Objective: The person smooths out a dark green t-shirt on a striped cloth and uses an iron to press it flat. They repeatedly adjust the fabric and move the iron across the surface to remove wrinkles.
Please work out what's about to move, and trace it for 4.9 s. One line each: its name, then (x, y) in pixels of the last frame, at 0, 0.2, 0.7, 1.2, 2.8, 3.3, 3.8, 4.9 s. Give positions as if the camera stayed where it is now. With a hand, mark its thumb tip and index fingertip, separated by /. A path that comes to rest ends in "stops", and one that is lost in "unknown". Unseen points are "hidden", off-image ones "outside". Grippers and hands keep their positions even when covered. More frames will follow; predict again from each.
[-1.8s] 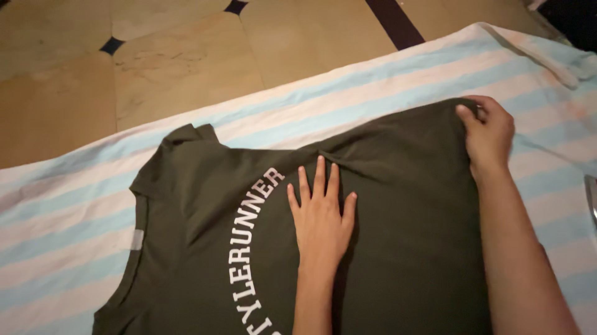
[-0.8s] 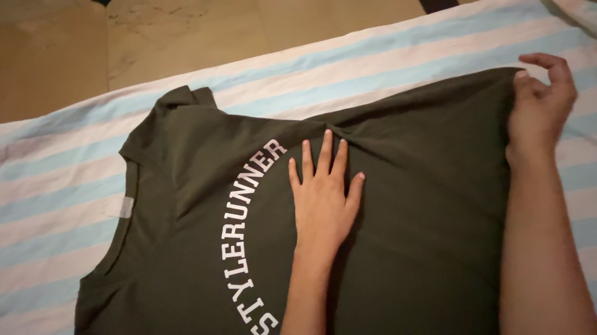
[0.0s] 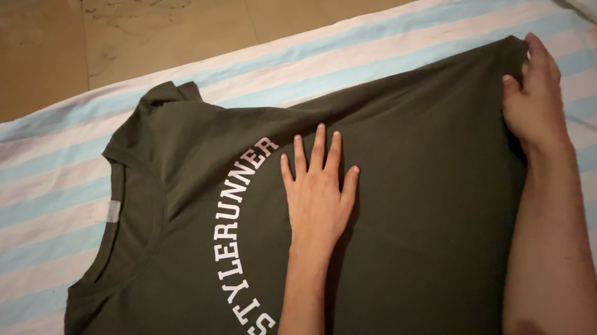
dark green t-shirt: (315, 233) (315, 230) (317, 233) (317, 234) hidden (314, 245) stops
left hand: (355, 168)/(334, 133) (356, 166)/(334, 132) (356, 168)/(337, 133) (359, 170)/(339, 134) (359, 169)/(340, 132) (357, 168)/(336, 131) (357, 166)/(336, 128) (394, 199)/(384, 158)
right hand: (512, 77)/(536, 35) (505, 82)/(545, 34) (516, 73)/(515, 66) (532, 58)/(529, 49) unknown

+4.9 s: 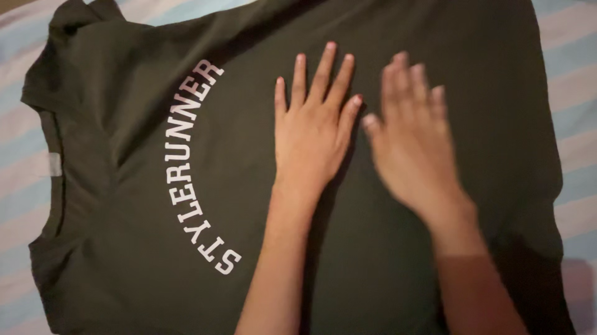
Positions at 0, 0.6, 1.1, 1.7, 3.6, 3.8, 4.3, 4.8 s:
dark green t-shirt: (278, 163) (278, 163) (278, 163) (278, 163) (306, 163) (269, 168) (287, 160) (298, 159)
left hand: (360, 99)/(345, 54) (329, 84)/(299, 39) (330, 96)/(300, 52) (300, 102)/(275, 64) (107, 17)/(107, 26) (77, 0)/(78, 6) (122, 34)/(103, 33) (124, 45)/(108, 39)
right hand: (372, 119)/(394, 69) (405, 91)/(443, 35) (438, 96)/(470, 50) (352, 130)/(365, 75) (275, 118)/(285, 78) (244, 135)/(247, 93) (235, 132)/(236, 90) (236, 131)/(236, 89)

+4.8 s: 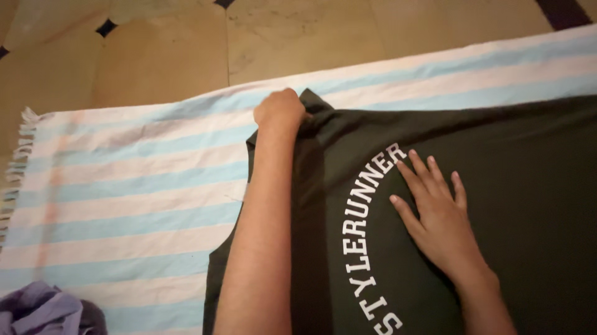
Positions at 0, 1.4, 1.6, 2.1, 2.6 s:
left hand: (303, 106)/(291, 99) (277, 99)/(258, 101) (281, 95)/(254, 92) (272, 88)/(260, 89) (249, 130)/(244, 125)

